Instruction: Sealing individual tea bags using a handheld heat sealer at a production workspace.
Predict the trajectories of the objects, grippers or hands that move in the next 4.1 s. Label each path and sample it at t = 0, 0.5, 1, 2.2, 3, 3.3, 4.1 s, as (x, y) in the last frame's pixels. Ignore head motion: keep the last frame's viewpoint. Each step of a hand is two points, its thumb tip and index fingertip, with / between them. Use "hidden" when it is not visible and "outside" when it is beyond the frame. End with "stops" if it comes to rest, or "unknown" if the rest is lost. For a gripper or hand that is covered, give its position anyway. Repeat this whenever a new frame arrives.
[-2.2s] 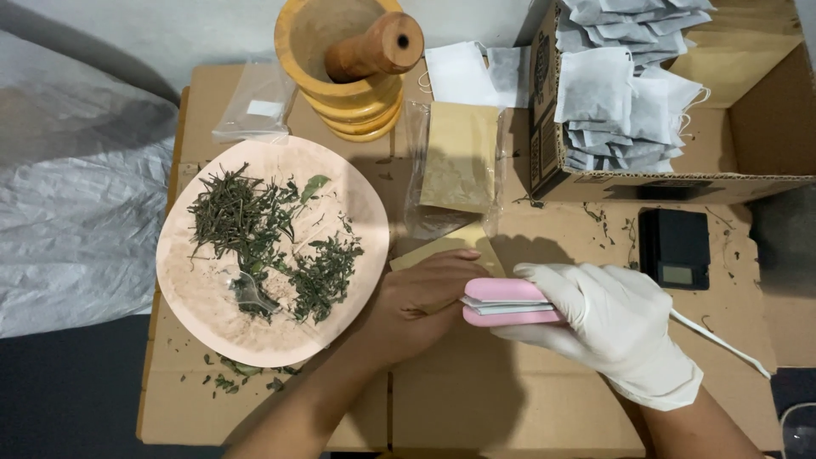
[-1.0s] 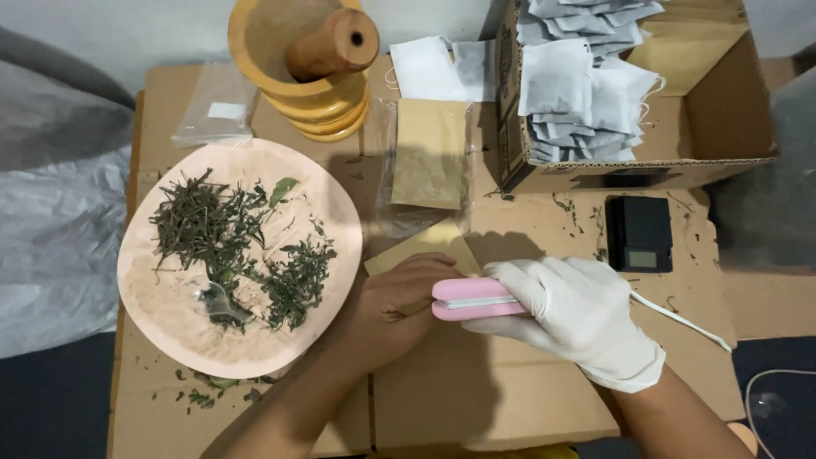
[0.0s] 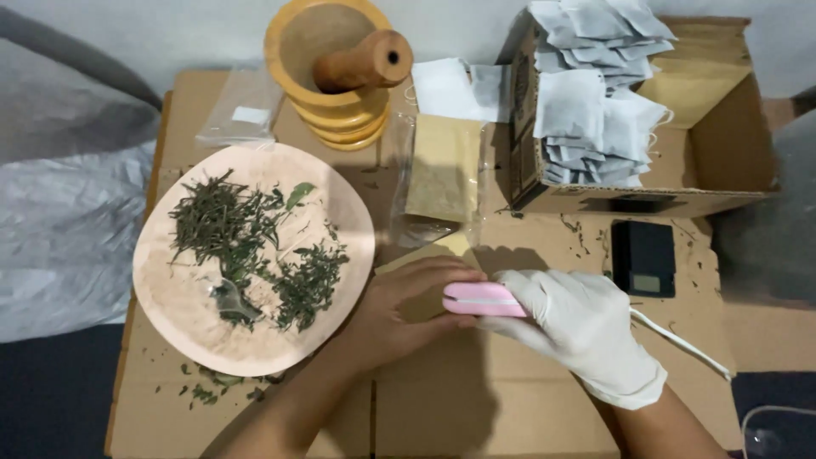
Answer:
pink handheld heat sealer: (492, 300) (486, 297) (483, 302) (485, 297) (491, 313) (506, 312) (540, 276)
white filled tea bag: hidden hidden hidden hidden hidden (457, 321) (452, 279)
left hand: (474, 323)/(480, 276) (470, 314)/(469, 274) (469, 319)/(464, 275) (454, 301)/(471, 280) (465, 315)/(480, 318) (461, 311)/(478, 312) (441, 284)/(452, 268)
right hand: (477, 314)/(505, 275) (472, 311)/(496, 267) (474, 314)/(495, 278) (474, 312)/(499, 276) (486, 330)/(502, 288) (504, 331)/(512, 285) (531, 299)/(514, 261)

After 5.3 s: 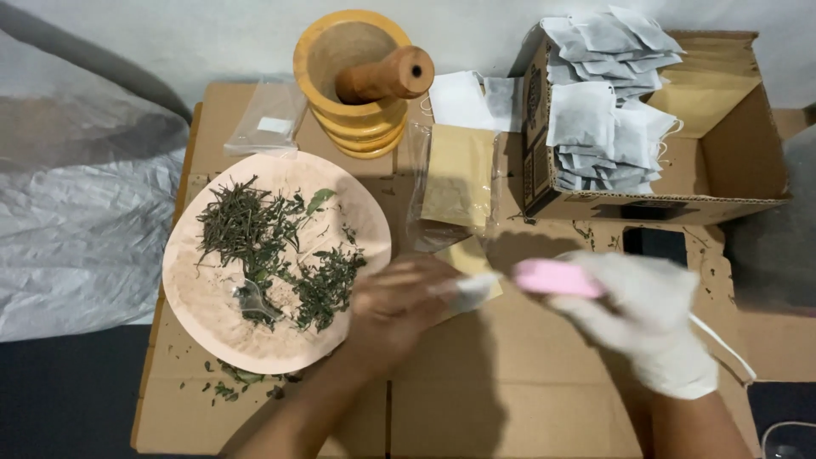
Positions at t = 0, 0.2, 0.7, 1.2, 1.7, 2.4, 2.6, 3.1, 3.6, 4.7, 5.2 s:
pink handheld heat sealer: (562, 278) (575, 265) (506, 290) (506, 296) (509, 300) (510, 305) (510, 305) (513, 303) (510, 296) stops
white filled tea bag: (468, 289) (445, 267) hidden hidden hidden hidden hidden hidden hidden hidden hidden
left hand: (460, 296)/(470, 288) (436, 266)/(450, 263) (479, 294)/(481, 301) (468, 292)/(490, 276) (475, 293)/(491, 285) (476, 297)/(487, 294) (476, 298)/(487, 295) (478, 297)/(490, 294) (476, 293)/(490, 292) (472, 288)/(477, 285) (468, 291)/(473, 287)
right hand: (545, 306)/(535, 276) (557, 287)/(552, 249) (497, 307)/(501, 288) (509, 303)/(508, 286) (511, 312)/(517, 286) (501, 320)/(513, 280) (504, 318)/(515, 279) (513, 316)/(518, 283) (503, 308)/(518, 277) (503, 307)/(521, 276) (502, 310)/(516, 282)

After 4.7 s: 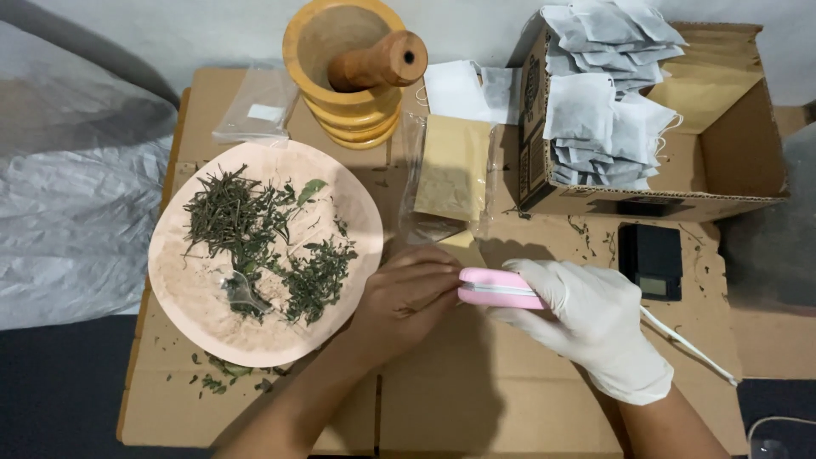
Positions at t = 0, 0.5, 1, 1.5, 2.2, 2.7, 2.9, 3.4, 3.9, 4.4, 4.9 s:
pink handheld heat sealer: (506, 289) (504, 293) (497, 298) (490, 309) (491, 312) (504, 304) (583, 271) (496, 307) (504, 297) (507, 294) (524, 292)
white filled tea bag: hidden hidden hidden hidden hidden (448, 311) (461, 298) hidden hidden hidden (466, 293)
left hand: (462, 285)/(467, 282) (459, 288)/(464, 283) (467, 295)/(483, 295) (466, 309)/(471, 319) (460, 312)/(458, 332) (458, 311)/(466, 324) (464, 306)/(473, 294) (457, 307)/(481, 301) (467, 298)/(476, 276) (461, 292)/(461, 285) (465, 294)/(458, 289)
right hand: (494, 304)/(512, 273) (492, 307)/(508, 279) (499, 310)/(505, 290) (482, 327)/(489, 300) (485, 325)/(493, 304) (493, 326)/(492, 297) (561, 281)/(571, 246) (481, 322)/(492, 289) (492, 313)/(507, 277) (495, 308)/(511, 274) (514, 309)/(533, 272)

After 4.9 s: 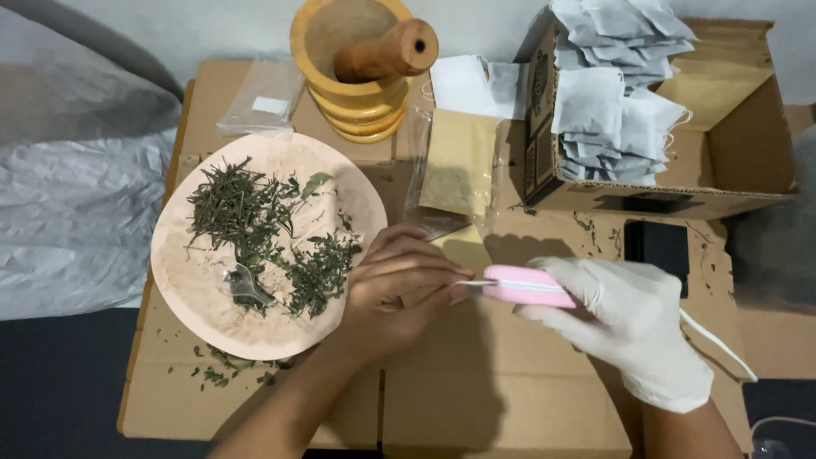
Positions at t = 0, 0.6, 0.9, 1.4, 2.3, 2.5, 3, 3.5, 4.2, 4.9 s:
pink handheld heat sealer: (532, 287) (525, 289) (555, 269) (502, 297) stops
white filled tea bag: (473, 287) (465, 290) (455, 262) hidden hidden hidden hidden hidden hidden hidden
left hand: (473, 287)/(465, 283) (463, 284)/(480, 282) (453, 273)/(457, 252) (474, 298)/(489, 300) (477, 294)/(486, 298) (479, 296)/(483, 300) (477, 295)/(487, 301) (476, 294)/(487, 302) (481, 295)/(499, 284) (500, 322)/(501, 278)
right hand: (521, 303)/(541, 267) (517, 305)/(527, 269) (539, 297)/(531, 247) (497, 313)/(504, 278) (495, 311)/(505, 286) (494, 312)/(504, 282) (492, 312)/(505, 284) (496, 313)/(507, 284) (501, 312)/(514, 278) (511, 307)/(513, 274)

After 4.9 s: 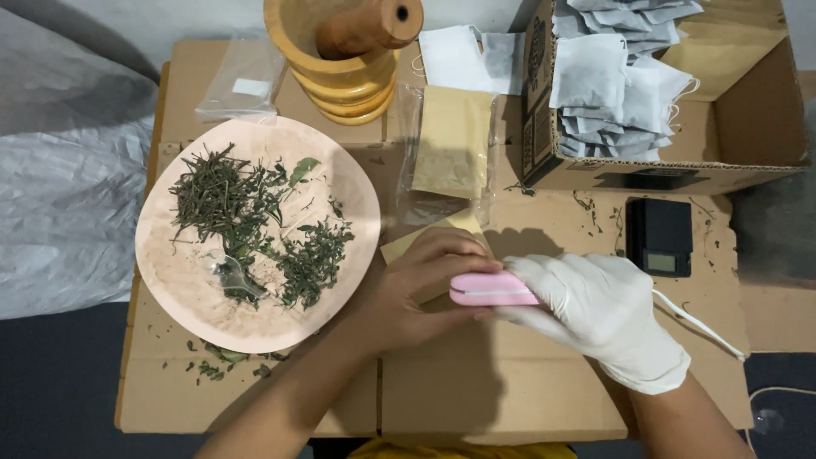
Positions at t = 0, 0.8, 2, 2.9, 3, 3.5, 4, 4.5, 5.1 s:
pink handheld heat sealer: (500, 288) (501, 286) (494, 299) (495, 294) (502, 300) (511, 300) (524, 307) (606, 236) (538, 220)
white filled tea bag: hidden hidden hidden hidden hidden hidden hidden (469, 281) (436, 245)
left hand: (496, 310)/(497, 265) (483, 305)/(486, 263) (496, 320)/(494, 276) (512, 312)/(500, 271) (515, 324)/(505, 275) (507, 313)/(510, 296) (502, 312)/(513, 300) (457, 286)/(475, 268) (420, 226)/(451, 236)
right hand: (508, 293)/(510, 259) (502, 300)/(514, 250) (509, 311)/(521, 289) (544, 267)/(532, 271) (552, 265)/(539, 276) (573, 264)/(554, 283) (582, 286)/(590, 294) (666, 210)/(647, 247) (535, 191)/(575, 216)

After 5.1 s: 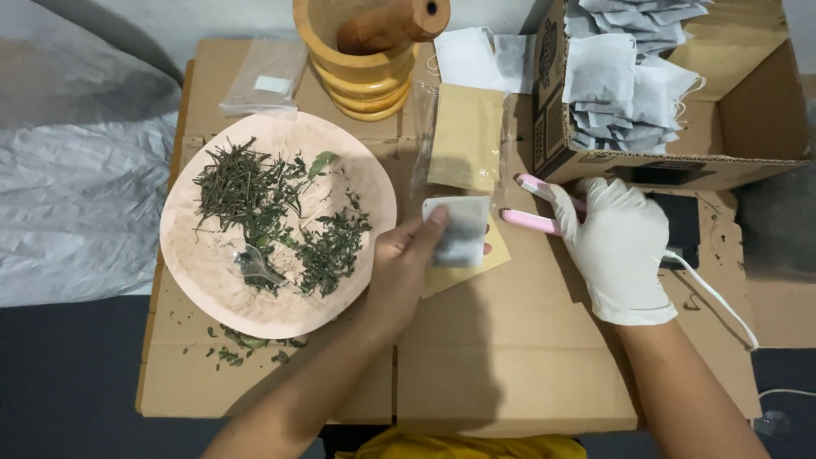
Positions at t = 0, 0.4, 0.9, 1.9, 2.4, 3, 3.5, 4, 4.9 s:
pink handheld heat sealer: (553, 210) (606, 216) (606, 216) (606, 216) (606, 216) (606, 216) (606, 216) (606, 216) (586, 216)
white filled tea bag: (458, 231) (428, 218) (443, 219) (517, 272) stops
kraft paper sachet: (467, 265) (467, 265) (467, 265) (494, 255) (499, 240) (495, 261) (499, 278) (505, 281) (478, 230)
left hand: (443, 212)/(471, 224) (412, 209)/(423, 245) (424, 212)/(445, 208) (503, 265)/(508, 251) (496, 259)/(458, 266) (494, 284)/(499, 255) (509, 306)/(523, 256) (502, 309)/(516, 259) (490, 263)/(463, 194)
right hand: (549, 185)/(588, 209) (468, 243)/(508, 216) (498, 233)/(513, 229) (521, 260)/(526, 250) (512, 260)/(529, 245) (511, 271)/(517, 256) (499, 311)/(522, 299) (503, 302)/(521, 291) (580, 231)/(595, 204)

